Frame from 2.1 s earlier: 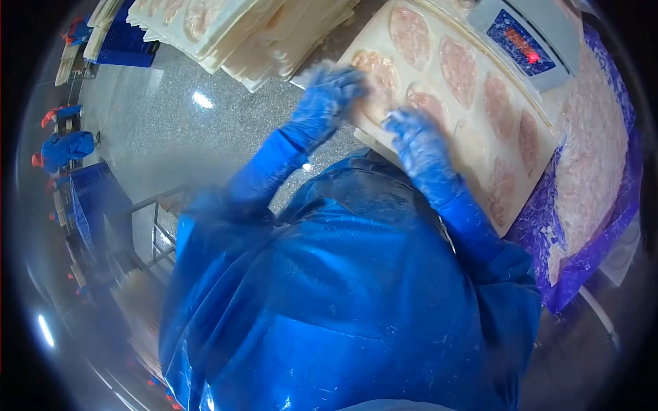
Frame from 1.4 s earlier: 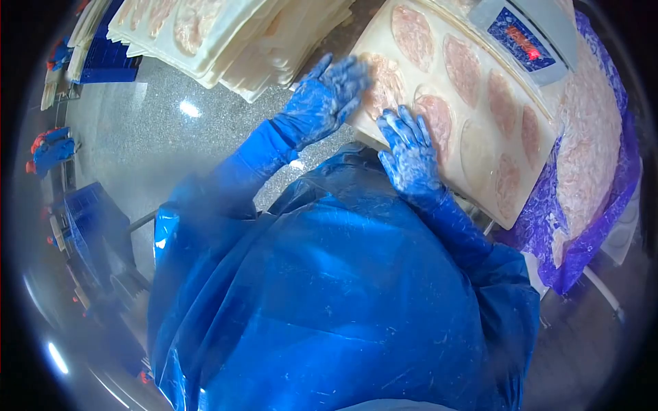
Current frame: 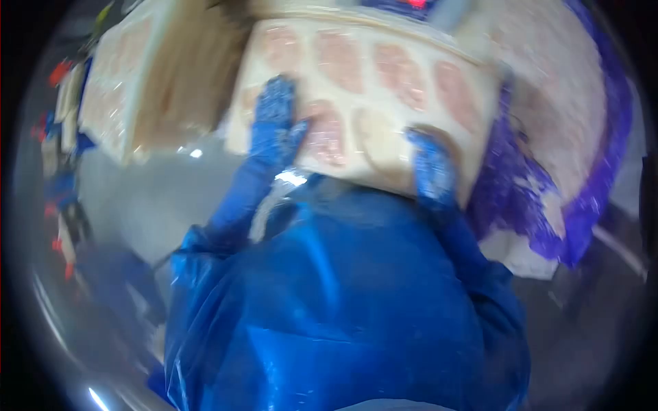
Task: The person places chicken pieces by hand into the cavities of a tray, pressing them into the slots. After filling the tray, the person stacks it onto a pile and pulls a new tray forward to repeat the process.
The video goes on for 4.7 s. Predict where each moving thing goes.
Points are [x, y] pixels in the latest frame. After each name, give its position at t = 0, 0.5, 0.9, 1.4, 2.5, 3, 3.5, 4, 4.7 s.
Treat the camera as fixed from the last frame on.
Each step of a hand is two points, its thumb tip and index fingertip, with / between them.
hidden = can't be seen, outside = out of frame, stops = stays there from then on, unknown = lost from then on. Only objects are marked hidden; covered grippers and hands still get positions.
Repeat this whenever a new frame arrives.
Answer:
white eight-cavity plastic tray: [355, 101] [355, 101] [355, 101] [355, 101] [355, 101] [355, 101] [355, 101] [364, 105] [370, 87]
raw chicken piece: hidden [531, 134] [537, 141] [370, 141] [378, 153] [393, 155] [381, 146] [381, 146] [412, 142]
left hand: [311, 123]/[294, 85] [352, 115]/[351, 73] [352, 113]/[353, 75] [315, 117]/[315, 91] [354, 158]/[372, 134] [396, 153]/[399, 109] [356, 109]/[338, 67] [272, 146]/[246, 121] [207, 107]/[207, 84]
right hand: [419, 155]/[411, 137] [528, 143]/[530, 139] [533, 131]/[527, 121] [423, 153]/[422, 144] [387, 188]/[385, 164] [414, 187]/[421, 151] [497, 90]/[493, 73] [493, 73]/[494, 69] [522, 140]/[497, 128]

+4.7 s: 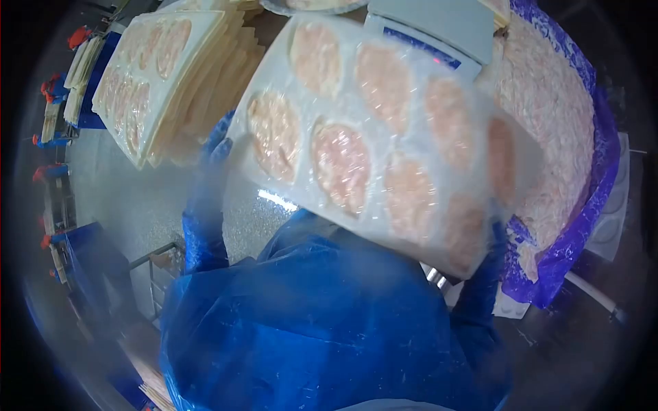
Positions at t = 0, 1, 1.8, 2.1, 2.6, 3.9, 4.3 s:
white eight-cavity plastic tray: [378, 140] [447, 40] [131, 63] [127, 66] [136, 66] stops
left hand: [232, 135]/[233, 110] [317, 11]/[320, 14] [127, 177]/[136, 147] [133, 172]/[130, 149] [256, 154]/[266, 135] [541, 178]/[541, 172] [339, 158]/[353, 138]
right hand: [503, 200]/[483, 188] [543, 131]/[532, 116] [162, 64]/[171, 46] [159, 70]/[167, 63] [277, 105]/[269, 112] [534, 169]/[539, 161] [404, 182]/[404, 159]

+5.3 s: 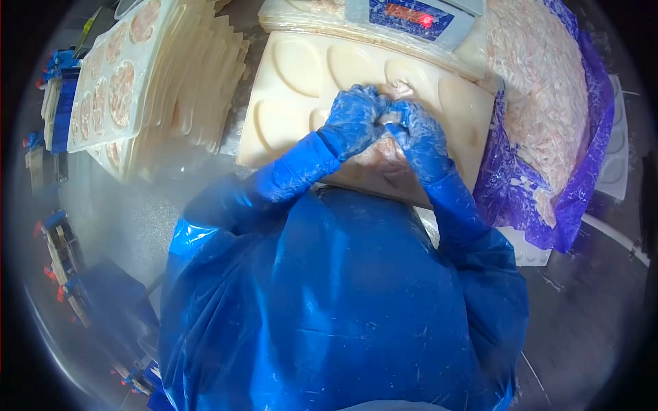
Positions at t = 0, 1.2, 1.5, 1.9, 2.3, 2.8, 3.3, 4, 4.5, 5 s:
raw chicken piece: [391, 113] [337, 110] [330, 125] [344, 130] [300, 75] [294, 56] [292, 63] stops
raw chicken piece: hidden hidden hidden hidden hidden hidden hidden [443, 133] [497, 103] [464, 114]
left hand: [387, 119]/[384, 106] [323, 111]/[323, 105] [304, 114]/[303, 107] [293, 126]/[292, 118] [273, 78]/[287, 58] [286, 79]/[293, 52] [339, 86]/[328, 46] [432, 114]/[445, 84] [484, 108]/[487, 94] [441, 114]/[454, 92]
right hand: [395, 123]/[401, 113] [351, 112]/[343, 91] [334, 145]/[334, 112] [356, 121]/[350, 96] [301, 52]/[297, 45] [300, 102]/[295, 71] [431, 100]/[432, 82] [456, 129]/[457, 115] [518, 112]/[514, 97] [464, 156]/[461, 131]

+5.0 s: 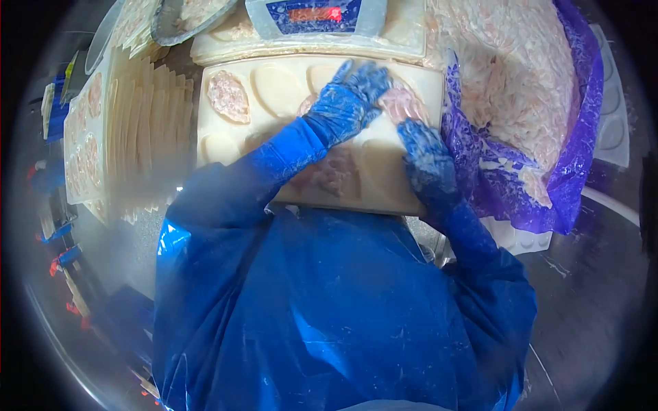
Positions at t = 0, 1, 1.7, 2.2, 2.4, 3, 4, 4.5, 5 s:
raw chicken piece: hidden [295, 111] [280, 98] [280, 91] stops
raw chicken piece: hidden hidden hidden hidden hidden [341, 162] [341, 94] [340, 98] [334, 92]
left hand: [378, 109]/[390, 81] [259, 111]/[267, 105] [248, 81]/[245, 63] [269, 97]/[267, 73] [316, 106]/[289, 69] [331, 162]/[330, 129] [329, 96]/[325, 64] [333, 95]/[335, 73] [273, 173]/[270, 157]
right hand: [410, 151]/[401, 123] [341, 106]/[340, 95] [311, 111]/[312, 92] [296, 147]/[287, 114] [347, 130]/[345, 100] [357, 162]/[356, 143] [361, 143]/[352, 115] [353, 135]/[351, 95] [311, 158]/[313, 130]

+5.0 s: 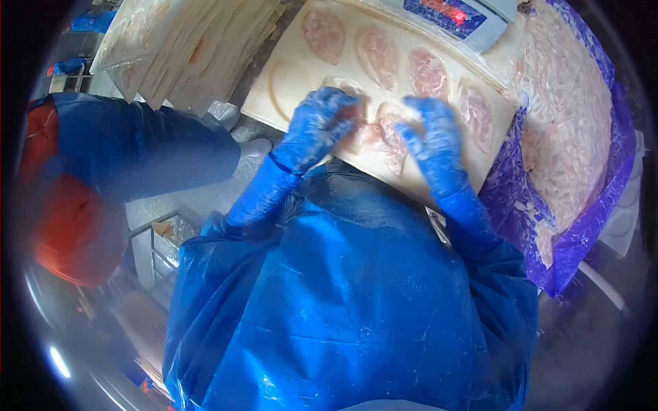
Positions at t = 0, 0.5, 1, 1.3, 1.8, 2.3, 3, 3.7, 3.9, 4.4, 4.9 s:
raw chicken piece: [355, 125] [365, 118] [352, 95] [328, 99] [304, 94] [292, 79] stops
raw chicken piece: [391, 146] [378, 142] [376, 139] [375, 137] [373, 134] [361, 140] [392, 148] [412, 140] [437, 147] [454, 173] [450, 159]
left hand: [351, 117]/[355, 100] [351, 104]/[350, 88] [309, 94]/[324, 77] [278, 87]/[282, 82] [283, 84]/[290, 77] [320, 107]/[313, 70] [375, 139]/[380, 125] [400, 132]/[401, 119] [444, 118]/[456, 104] [424, 159]/[444, 148] [396, 175]/[405, 154]
right hand: [401, 118]/[410, 96] [388, 123]/[393, 109] [322, 106]/[322, 88] [304, 107]/[305, 91] [290, 120]/[289, 90] [375, 142]/[375, 119] [409, 146]/[417, 138] [431, 144]/[433, 129] [462, 180]/[464, 164] [468, 209]/[466, 192] [433, 187]/[440, 170]

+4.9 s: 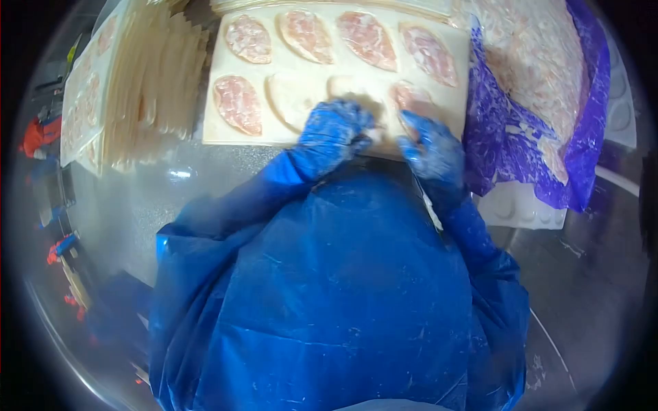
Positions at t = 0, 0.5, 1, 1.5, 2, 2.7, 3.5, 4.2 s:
small pale chicken scrap: [372, 134] [316, 63] [297, 53] [309, 46] [300, 47] [309, 50] hidden hidden
left hand: [368, 143]/[369, 119] [293, 64]/[310, 46] [271, 68]/[293, 43] [286, 65]/[302, 43] [285, 65]/[301, 46] [286, 67]/[301, 45] [312, 40]/[315, 13] [352, 61]/[336, 14]
right hand: [407, 141]/[409, 120] [334, 71]/[330, 61] [315, 74]/[305, 52] [323, 39]/[312, 29] [303, 49]/[309, 45] [315, 41]/[318, 38] [332, 82]/[324, 62] [414, 102]/[409, 89]

